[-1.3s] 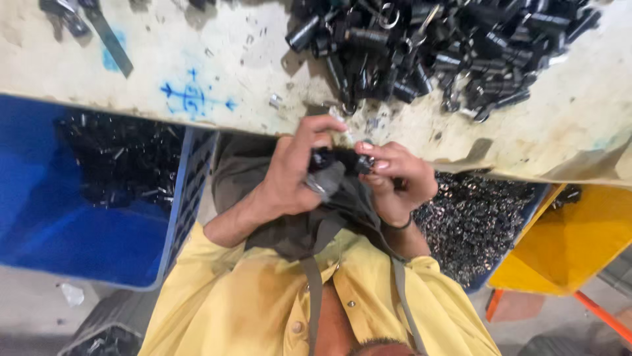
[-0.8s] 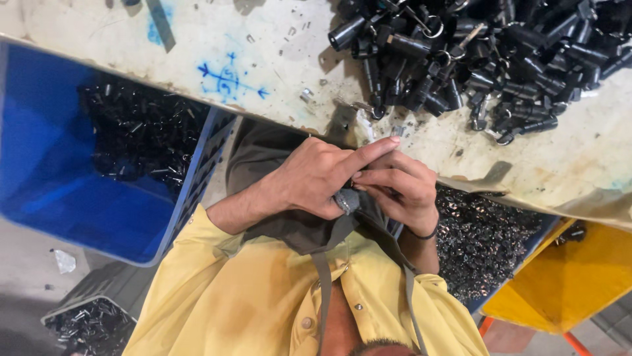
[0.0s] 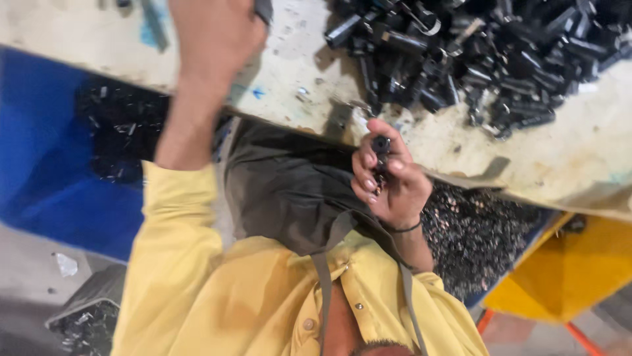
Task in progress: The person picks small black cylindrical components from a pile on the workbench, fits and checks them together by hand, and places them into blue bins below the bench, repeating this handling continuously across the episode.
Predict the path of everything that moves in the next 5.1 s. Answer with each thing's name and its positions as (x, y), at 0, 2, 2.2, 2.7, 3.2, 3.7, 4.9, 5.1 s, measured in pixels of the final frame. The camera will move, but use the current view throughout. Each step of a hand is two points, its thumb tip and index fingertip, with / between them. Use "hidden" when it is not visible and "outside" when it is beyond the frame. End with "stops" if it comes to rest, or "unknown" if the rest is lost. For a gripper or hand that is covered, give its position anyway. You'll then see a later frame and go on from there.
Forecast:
black cylindrical lock housing: hidden hidden (293, 80) (349, 194) (345, 198) hidden hidden hidden
small round black switch cap: hidden (393, 170) (391, 155) (375, 175) (358, 197) hidden hidden hidden
left hand: (258, 25)/(238, 8) (320, 53)/(322, 24) (326, 108)/(312, 69) (353, 209)/(381, 151) (343, 206)/(365, 165) (243, 1)/outside (305, 202)/(340, 137) (204, 158)/(198, 102)
right hand: (398, 162)/(378, 132) (407, 180)/(397, 154) (401, 167)/(396, 149) (359, 202)/(366, 192) (364, 196)/(370, 189) (394, 152)/(372, 131) (327, 195)/(314, 182) (420, 149)/(426, 139)

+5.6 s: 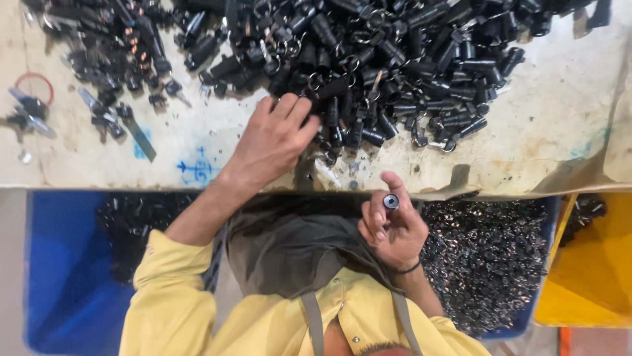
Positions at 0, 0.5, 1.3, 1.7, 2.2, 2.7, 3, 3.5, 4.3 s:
small round black switch cap: (391, 202) (371, 204) hidden hidden hidden hidden hidden hidden hidden
small round black switch cap: hidden hidden (403, 180) (392, 199) (358, 209) hidden hidden hidden hidden
small round black switch cap: hidden hidden hidden hidden hidden hidden (392, 164) (375, 202) (335, 216)
left hand: (300, 136)/(307, 120) (289, 186)/(296, 181) (207, 243)/(182, 221) (293, 134)/(305, 105) (328, 202)/(314, 180) (323, 248)/(343, 184) (196, 232)/(182, 190) (236, 124)/(230, 115) (339, 230)/(339, 172)
right hand: (404, 201)/(385, 179) (390, 205)/(381, 188) (412, 178)/(407, 175) (403, 194)/(396, 185) (368, 209)/(374, 198) (331, 227)/(324, 216) (395, 172)/(398, 151) (386, 204)/(371, 188) (342, 217)/(349, 212)

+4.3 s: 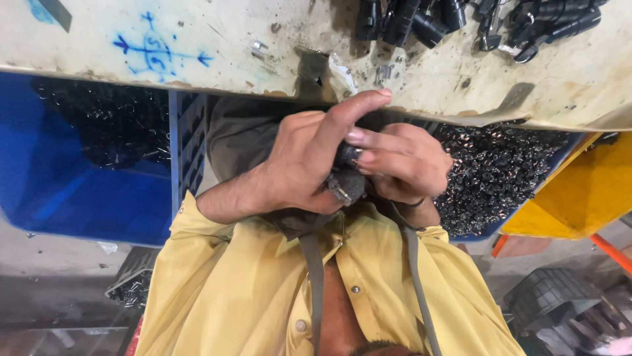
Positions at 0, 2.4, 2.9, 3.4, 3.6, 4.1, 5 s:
black cylindrical lock housing: hidden hidden hidden hidden (391, 86) (381, 174) (350, 145)
handful of small black switch caps: hidden (512, 199) (518, 199) (525, 214) (508, 196) (424, 131) hidden
pile of black lock housings with keys: (474, 20) hidden (525, 36) (525, 36) (525, 36) (525, 36) hidden
right hand: (362, 158)/(374, 152) (554, 194)/(544, 184) (565, 195)/(561, 185) (563, 207)/(564, 200) (538, 189)/(538, 182) (445, 105)/(430, 98) (393, 149)/(398, 140)

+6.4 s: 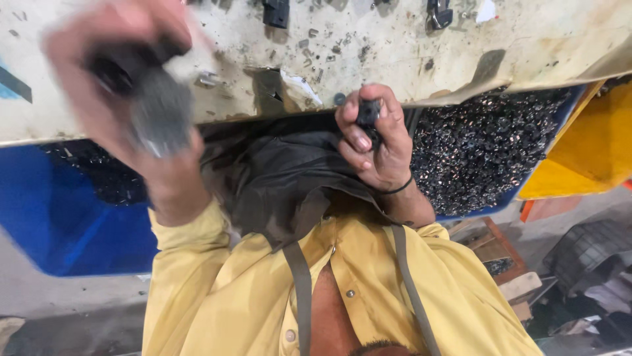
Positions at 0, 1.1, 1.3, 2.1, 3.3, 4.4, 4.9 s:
handful of small black switch caps: (368, 117) (368, 120) (370, 120) hidden (388, 131) hidden (430, 82)
left hand: (213, 65)/(168, 38) (197, 134)/(154, 96) unknown
right hand: (387, 110)/(370, 95) (384, 84)/(350, 91) (386, 103)/(350, 85) (348, 158)/(358, 143) (405, 118)/(381, 94) (349, 173)/(346, 157) (440, 73)/(439, 43)

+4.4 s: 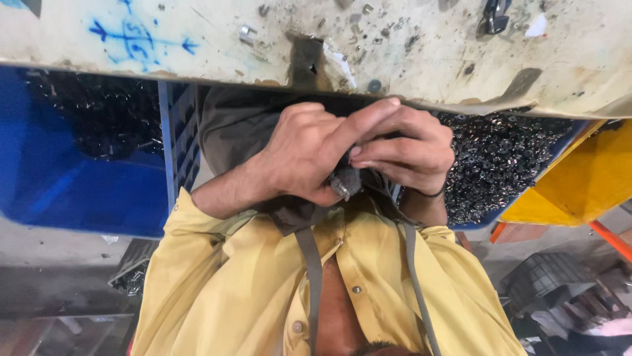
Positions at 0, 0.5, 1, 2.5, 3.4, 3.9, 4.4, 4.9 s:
black cylindrical lock housing: hidden hidden hidden (211, 8) (324, 127) hidden hidden hidden
handful of small black switch caps: hidden (457, 93) (409, 141) (373, 81) hidden hidden (451, 36) (417, 75)
left hand: (340, 187)/(383, 100) (154, 157)/(96, 88) (345, 12)/outside (242, 8)/outside (342, 139)/(350, 71) (336, 151)/(368, 69) (122, 113)/(69, 53) outside
right hand: (360, 171)/(360, 154) (470, 86)/(475, 55) (437, 123)/(418, 93) (393, 76)/(356, 46) (362, 131)/(374, 117) (344, 136)/(347, 126) (431, 65)/(437, 29) (438, 75)/(420, 50)

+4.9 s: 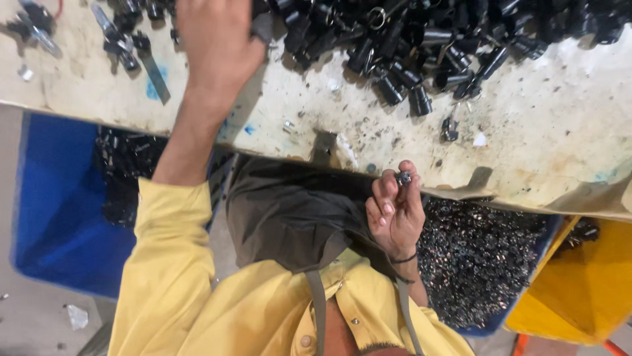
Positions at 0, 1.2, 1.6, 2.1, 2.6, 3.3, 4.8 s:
black cylindrical lock housing: hidden hidden hidden hidden hidden (354, 64) (344, 196)
handful of small black switch caps: hidden hidden hidden hidden (472, 233) (513, 273) (395, 222)
pile of black lock housings with keys: (434, 40) (434, 40) (434, 40) (468, 15) (427, 70) (412, 110) (412, 110)
left hand: (245, 26)/outside (353, 206)/(384, 146) (291, 201)/(309, 151) (327, 21)/outside (370, 65)/(384, 13) (355, 82)/(365, 79) (358, 205)/(362, 168)
right hand: (418, 180)/(404, 163) (358, 195)/(366, 190) (358, 203)/(363, 187) (478, 218)/(514, 233) (463, 220)/(488, 228) (544, 264)/(540, 256) (368, 209)/(376, 198)

